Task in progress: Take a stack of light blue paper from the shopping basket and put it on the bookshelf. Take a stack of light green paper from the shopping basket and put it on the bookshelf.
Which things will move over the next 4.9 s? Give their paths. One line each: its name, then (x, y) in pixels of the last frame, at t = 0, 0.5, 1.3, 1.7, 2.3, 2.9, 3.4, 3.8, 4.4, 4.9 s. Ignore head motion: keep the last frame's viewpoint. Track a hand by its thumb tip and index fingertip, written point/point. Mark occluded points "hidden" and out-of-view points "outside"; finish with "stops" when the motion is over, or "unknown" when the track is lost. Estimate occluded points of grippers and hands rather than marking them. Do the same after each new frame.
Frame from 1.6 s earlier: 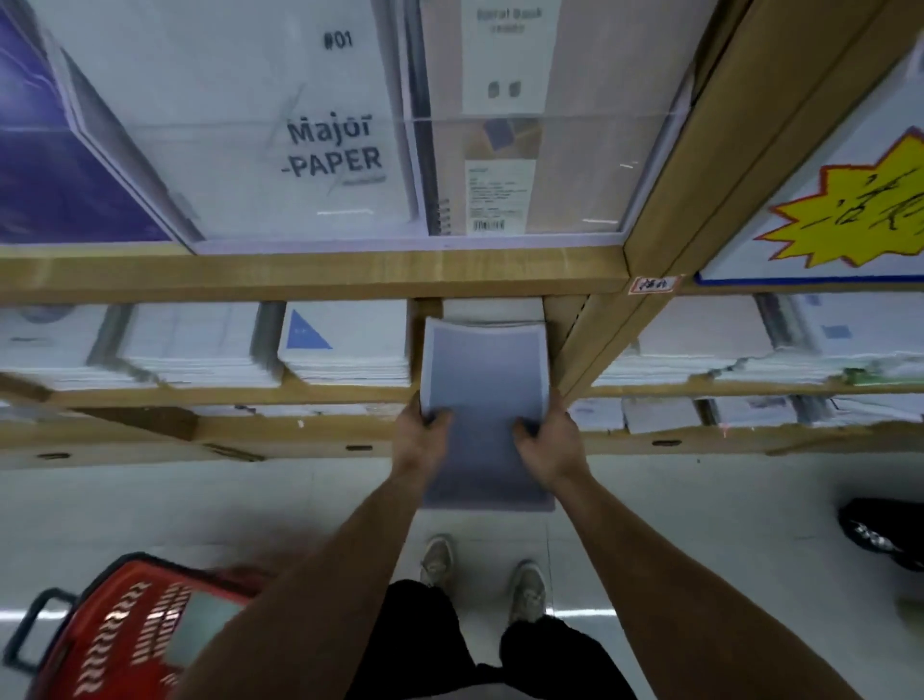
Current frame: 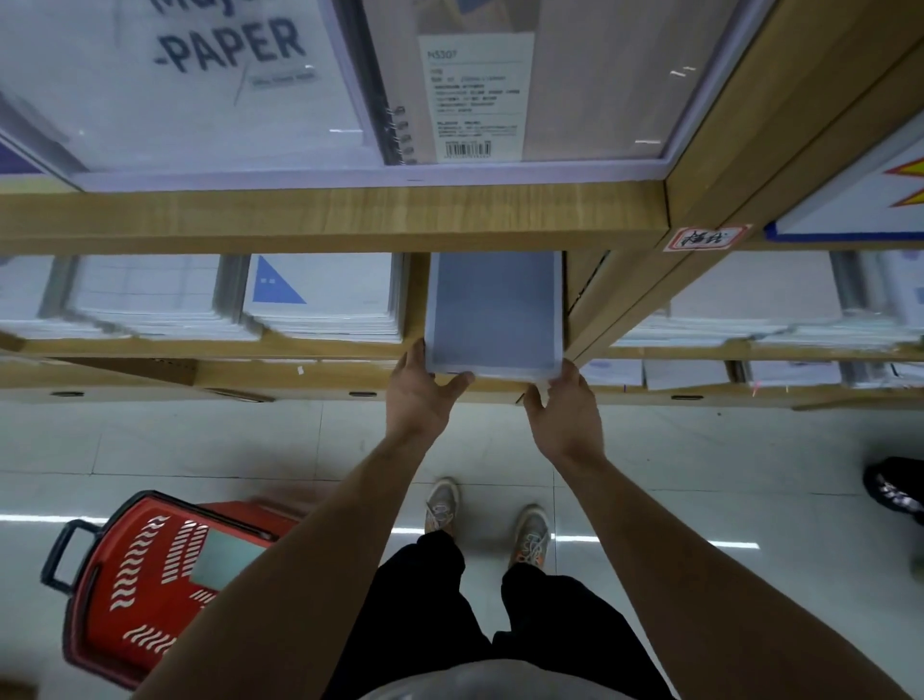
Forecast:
stack of light blue paper: (495, 306) (494, 287) (499, 286) (497, 280) (493, 267) stops
left hand: (473, 375)/(437, 343) (470, 325)/(427, 294) (463, 348)/(431, 299) (460, 355)/(430, 330) (179, 681)/(162, 673) outside (157, 621)/(143, 633) (229, 583)/(215, 592) (238, 568)/(227, 583) (227, 562)/(215, 578)
right hand: (529, 388)/(558, 364) (514, 390)/(527, 350) (511, 374)/(522, 317) (507, 369)/(520, 316) (263, 585)/(276, 517) (70, 699)/(82, 644) (175, 577)/(177, 551) (242, 554)/(242, 529) (247, 559)/(253, 516) (234, 554)/(249, 514)

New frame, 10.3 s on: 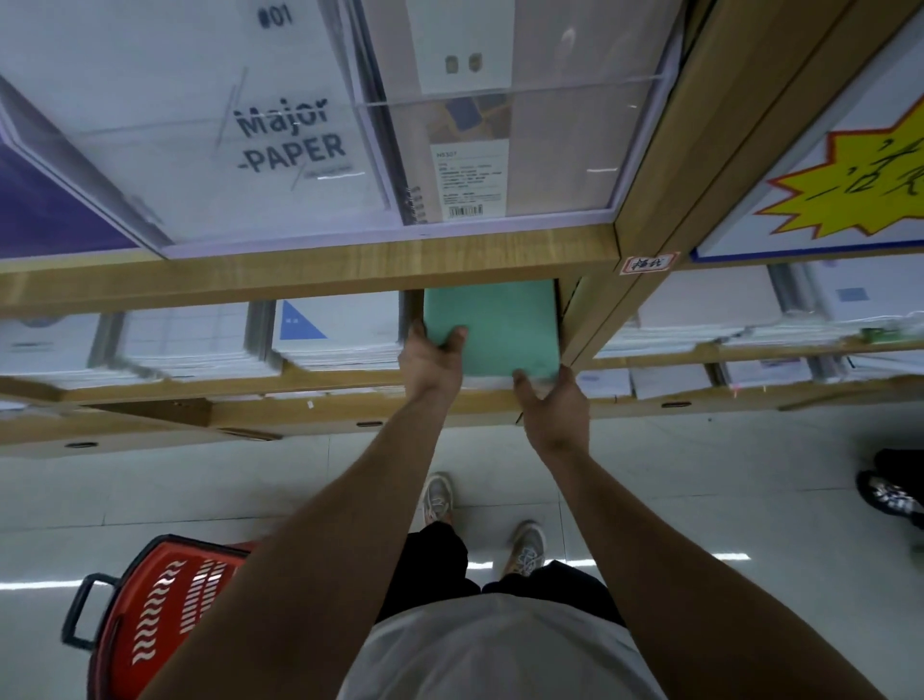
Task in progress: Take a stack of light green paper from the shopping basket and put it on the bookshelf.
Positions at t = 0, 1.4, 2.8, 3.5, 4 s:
stack of light green paper: (491, 323) (495, 303) (496, 265) stops
left hand: (460, 326)/(434, 325) (451, 320)/(437, 296) (387, 348)/(360, 302) (341, 343)/(334, 310) (274, 366)/(253, 338)
right hand: (518, 372)/(544, 369) (491, 371)/(503, 319) (444, 346)/(464, 290) (461, 339)/(477, 297) (381, 378)/(379, 332)

